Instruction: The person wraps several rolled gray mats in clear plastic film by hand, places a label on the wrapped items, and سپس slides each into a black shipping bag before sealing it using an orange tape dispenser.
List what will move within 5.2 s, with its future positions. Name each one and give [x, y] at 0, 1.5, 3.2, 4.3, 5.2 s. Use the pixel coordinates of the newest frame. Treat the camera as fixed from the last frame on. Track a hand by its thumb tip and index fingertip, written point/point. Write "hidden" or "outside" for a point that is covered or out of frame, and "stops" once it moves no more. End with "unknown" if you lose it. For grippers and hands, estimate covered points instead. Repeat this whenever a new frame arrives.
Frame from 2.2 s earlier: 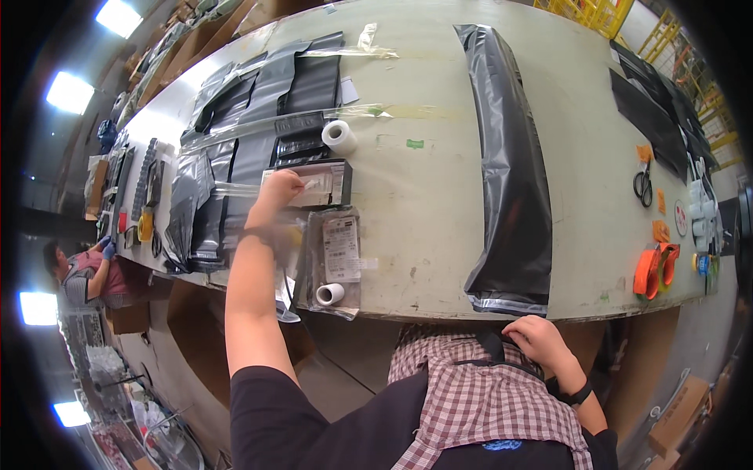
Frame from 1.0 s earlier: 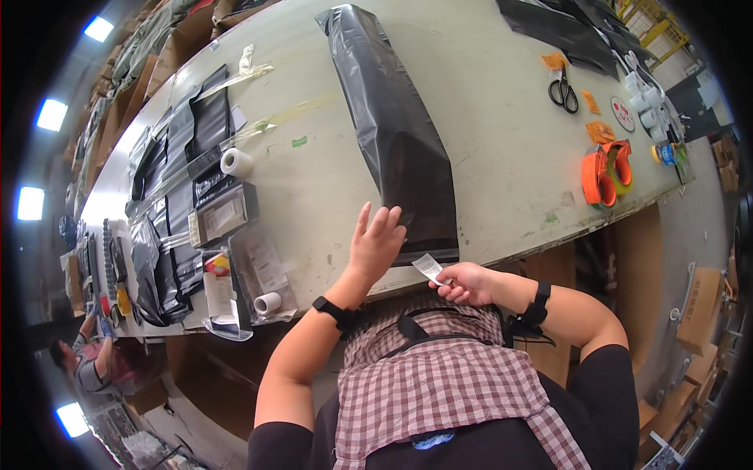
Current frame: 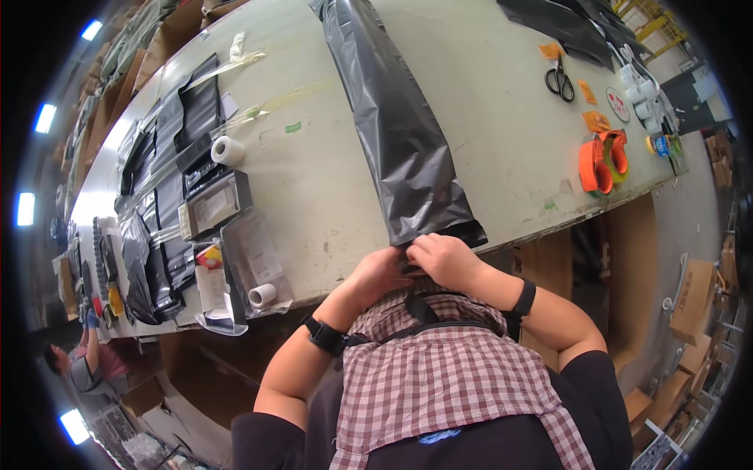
long black shipping bag: [397, 127] [415, 148] [395, 160] [388, 155] [388, 155]
printed shipping label: [260, 253] [260, 253] [256, 238] [330, 208] [309, 213]
left hand: [399, 247]/[415, 251] [373, 233]/[399, 229] [291, 233]/[278, 230] [304, 239]/[308, 245] [324, 385]/[321, 385]
right hand: [418, 260]/[417, 253] [456, 173]/[465, 181] [391, 164]/[425, 123] [337, 216]/[333, 244] [330, 229]/[330, 227]

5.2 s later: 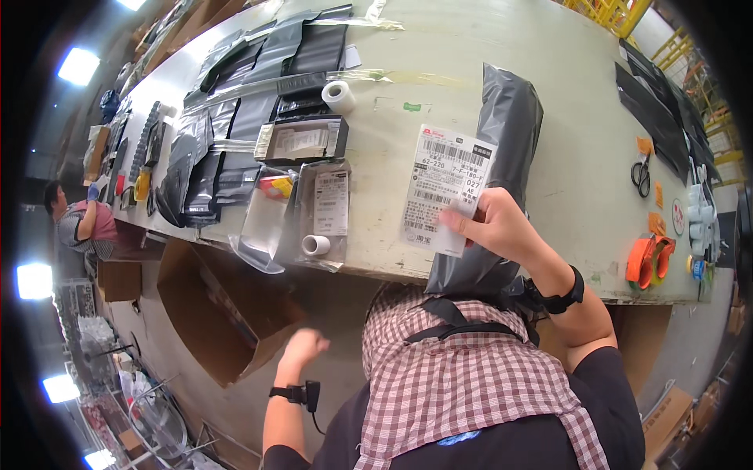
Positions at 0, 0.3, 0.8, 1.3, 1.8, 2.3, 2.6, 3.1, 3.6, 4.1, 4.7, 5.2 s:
printed shipping label: [447, 190] [460, 198] [478, 204] [481, 206] [476, 214] [458, 212] [455, 216] [459, 218] [464, 215] [460, 217] [561, 196] [497, 154]
white label backing paper: hidden hidden hidden hidden hidden hidden hidden hidden hidden hidden [352, 295] [326, 344]
left hand: [320, 357]/[317, 355] [396, 258]/[400, 249] [423, 262]/[425, 258] [424, 264]/[421, 261] [422, 270]/[422, 265] [434, 257]/[428, 259] [443, 257]/[441, 257] [456, 267]/[449, 268] [461, 263]/[453, 266] [462, 261]/[458, 260] [329, 314]/[329, 317] [302, 311]/[303, 309]
right hand: [443, 214]/[435, 212] [454, 226]/[447, 212] [475, 232]/[468, 220] [479, 235]/[471, 223] [490, 212]/[474, 226] [450, 259]/[447, 237] [458, 263]/[453, 247] [464, 265]/[459, 258] [472, 266]/[465, 253] [477, 255]/[459, 249] [590, 192]/[580, 186] [507, 173]/[494, 150]

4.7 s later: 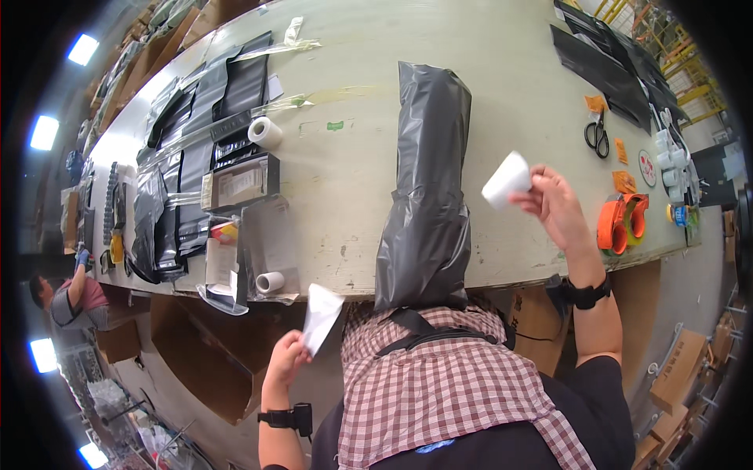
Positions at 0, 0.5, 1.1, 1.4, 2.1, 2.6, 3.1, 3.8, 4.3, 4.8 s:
long black shipping bag: [428, 188] [428, 188] [437, 179] [422, 215] [424, 257] [410, 241] [330, 227] [341, 249] [343, 244] [400, 243]
printed shipping label: [506, 181] [434, 151] [414, 154] [406, 195] [427, 226] [412, 209] hidden hidden hidden hidden
white label backing paper: [321, 317] [306, 367] hidden hidden hidden hidden hidden hidden hidden hidden
orange tape dispenser: [613, 226] [613, 226] [612, 224] [593, 225] [476, 359] [458, 329] [337, 331] [411, 312] [550, 223] [559, 213]
left hand: [303, 340]/[304, 342] [278, 342]/[279, 339] [425, 264]/[382, 203] [414, 308]/[369, 253] [369, 316]/[371, 316] [371, 311]/[365, 295] [343, 323]/[289, 301] [351, 344]/[315, 318] [346, 322]/[333, 292] [380, 313]/[408, 294]
right hand: [533, 172]/[521, 168] [443, 170]/[425, 150] [602, 218]/[613, 231] [568, 231]/[579, 240] [508, 371]/[502, 353] [457, 328]/[475, 322] [363, 327]/[368, 327] [412, 302]/[429, 307] [532, 238]/[545, 232] [464, 302]/[441, 276]

